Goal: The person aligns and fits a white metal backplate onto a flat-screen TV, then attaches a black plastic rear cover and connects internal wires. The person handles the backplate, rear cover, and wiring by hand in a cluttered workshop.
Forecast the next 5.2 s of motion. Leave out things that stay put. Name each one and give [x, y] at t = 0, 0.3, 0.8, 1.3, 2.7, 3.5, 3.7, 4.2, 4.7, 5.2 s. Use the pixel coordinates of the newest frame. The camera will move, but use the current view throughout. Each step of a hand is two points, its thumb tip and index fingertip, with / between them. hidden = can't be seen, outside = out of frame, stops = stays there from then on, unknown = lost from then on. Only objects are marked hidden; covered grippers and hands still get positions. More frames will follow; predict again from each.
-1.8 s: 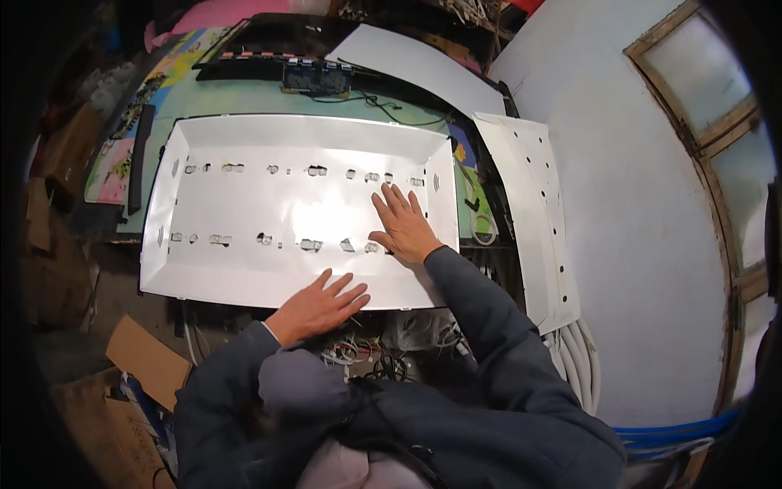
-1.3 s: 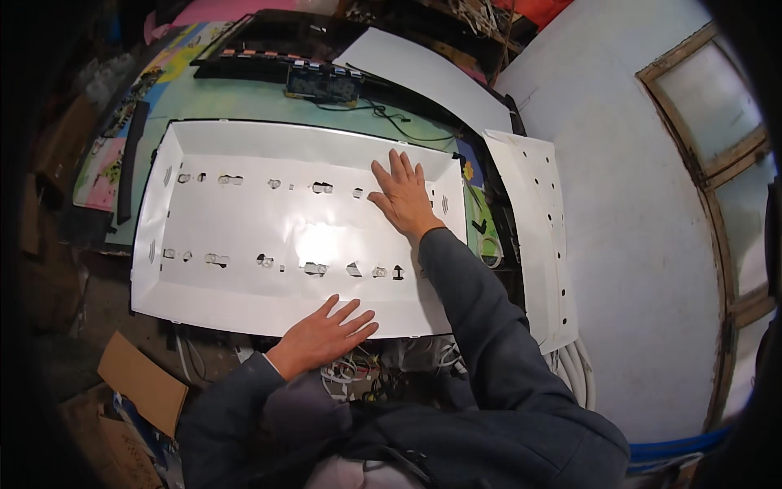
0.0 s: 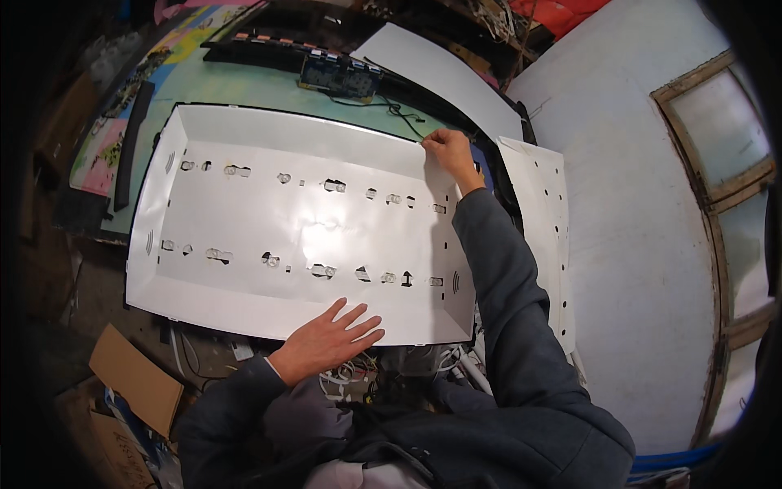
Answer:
white backplate sheet with two rows of cutouts: [312, 225] [312, 226] [301, 221] [292, 221] [284, 216] [267, 219] [268, 218] [268, 222] stops
left hand: [354, 345]/[379, 330] [354, 346]/[380, 331] [354, 341]/[382, 325] [331, 330]/[348, 299] [333, 335]/[344, 299] [343, 323]/[350, 289] [341, 326]/[347, 296] [345, 326]/[349, 297] [332, 327]/[330, 307] [142, 270]/[133, 266]
right hand: [425, 143]/[427, 141] [426, 143]/[427, 141] [429, 147]/[426, 142] [337, 258]/[322, 224] [251, 204]/[249, 166] [204, 193]/[199, 160] [208, 197]/[198, 164] [204, 196]/[197, 162] [202, 236]/[181, 214] [200, 234]/[179, 215]

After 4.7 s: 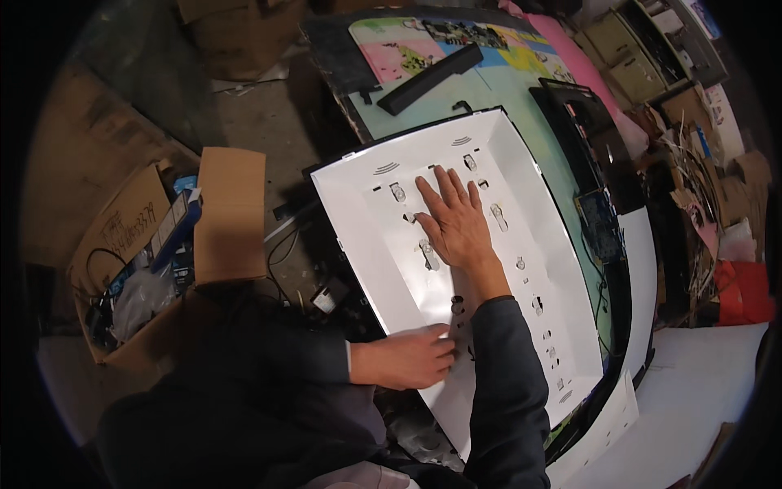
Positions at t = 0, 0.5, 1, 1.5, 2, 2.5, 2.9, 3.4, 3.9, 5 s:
white backplate sheet with two rows of cutouts: [474, 271] [473, 273] [472, 275] [471, 273] [476, 265] [480, 268] [478, 268] [475, 287] [471, 286] [500, 311]
left hand: [422, 378]/[438, 366] [344, 167]/[335, 151] [354, 156]/[348, 159] [342, 223]/[353, 224] [345, 221]/[349, 213] [344, 222]/[347, 214] [346, 219]/[348, 211] [328, 209]/[345, 215] [334, 222]/[344, 224] [368, 230]/[378, 223]
right hand: [421, 215]/[423, 180] [420, 211]/[420, 178] [422, 210]/[423, 178] [420, 213]/[421, 179] [439, 180]/[453, 148] [484, 164]/[508, 143] [501, 169]/[527, 149] [537, 191]/[537, 172] [532, 212]/[536, 183] [449, 419]/[461, 400]

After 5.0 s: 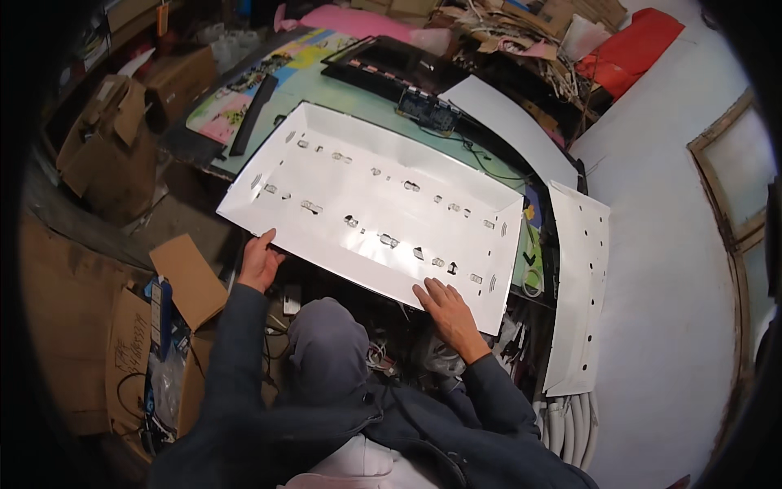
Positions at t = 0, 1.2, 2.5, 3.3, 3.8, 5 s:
white backplate sheet with two rows of cutouts: [386, 208] [397, 192] [400, 198] [401, 195] [400, 194] [413, 200]
left hand: [272, 228]/[277, 222] [292, 214]/[298, 214] [399, 267]/[401, 262] [403, 267]/[397, 263] [396, 275]/[413, 270] [392, 277]/[418, 272]
right hand: [429, 310]/[419, 286] [450, 291]/[439, 266] [428, 286]/[430, 283] [431, 286]/[428, 280] [426, 294]/[423, 282] [467, 309]/[477, 293]

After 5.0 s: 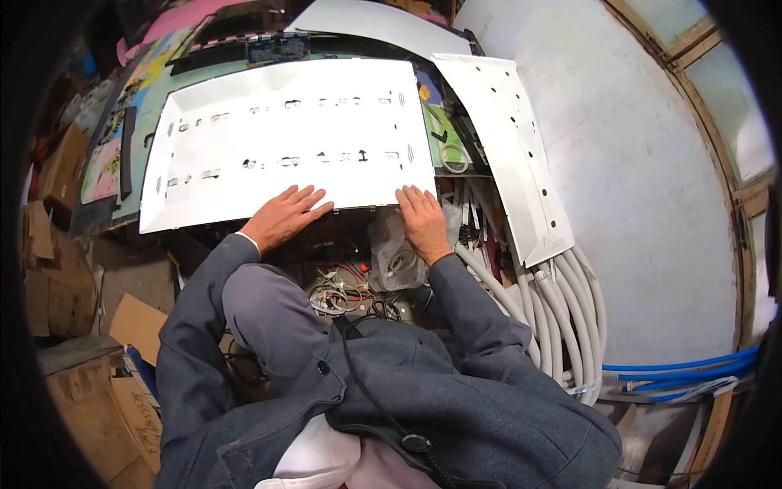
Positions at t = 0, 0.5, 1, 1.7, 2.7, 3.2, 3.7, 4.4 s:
white backplate sheet with two rows of cutouts: [291, 133] [280, 133] [273, 136] [272, 136] [274, 137] [275, 135] [271, 138] [265, 141]
left hand: [307, 216]/[328, 199] [292, 207]/[307, 184] [284, 230]/[268, 181] [247, 217]/[253, 188] [250, 213]/[254, 189] [249, 212]/[254, 185] [254, 211]/[257, 187] [259, 210]/[257, 201]
right hand: [399, 211]/[400, 190] [391, 192]/[376, 173] [349, 193]/[351, 160] unknown

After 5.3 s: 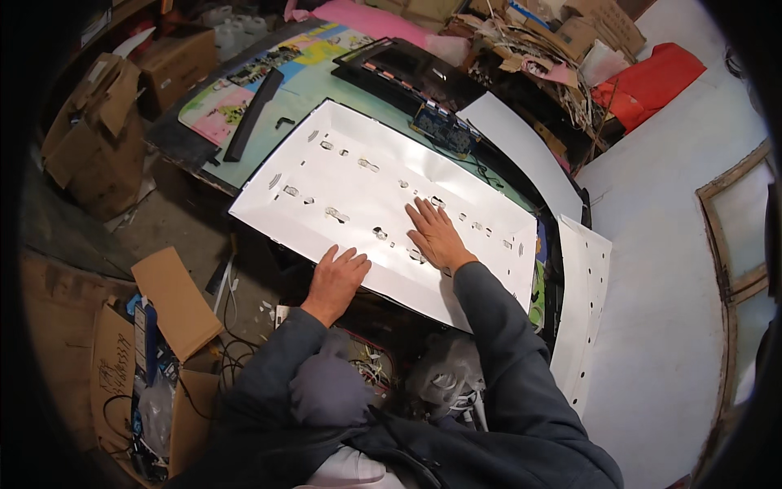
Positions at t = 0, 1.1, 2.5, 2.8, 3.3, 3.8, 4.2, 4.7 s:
white backplate sheet with two rows of cutouts: [406, 218] [409, 217] [407, 220] [404, 218] [388, 217] [387, 212] [392, 216] [415, 221]
left hand: [359, 273]/[365, 263] [357, 279]/[365, 264] [356, 276]/[366, 264] [357, 280]/[368, 265] [366, 287]/[372, 272] [364, 282]/[366, 275] [360, 281]/[363, 268] [348, 269]/[357, 257]
right hand: [411, 232]/[409, 207] [382, 194]/[396, 170] [439, 200]/[467, 199] [371, 172]/[401, 158] [322, 155]/[333, 135] [280, 206]/[282, 170] [351, 244]/[349, 206] [460, 291]/[464, 263]

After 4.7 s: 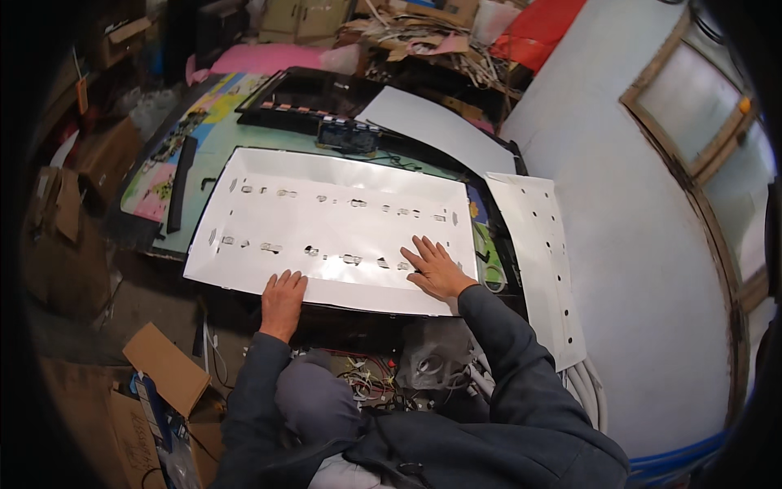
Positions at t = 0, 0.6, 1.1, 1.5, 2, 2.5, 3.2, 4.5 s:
white backplate sheet with two rows of cutouts: [337, 229] [340, 231] [341, 233] [342, 235] [345, 234] [356, 235] stops
white folded sheet with round holes: [539, 263] [539, 263] [539, 263] [539, 263] [539, 263] [539, 263] [539, 263] [616, 255]
left hand: [298, 292]/[303, 279] [261, 291]/[264, 275] [265, 296]/[271, 279] [271, 298]/[276, 282] [270, 299]/[276, 285] [262, 306]/[269, 295] [281, 365]/[286, 353] [313, 363]/[313, 353]
right hand: [409, 276]/[403, 249] [438, 288]/[433, 262] [452, 299]/[451, 285] [444, 319]/[444, 295] [455, 309]/[443, 292] [442, 318]/[443, 296] [514, 306]/[539, 280] [657, 276]/[672, 260]

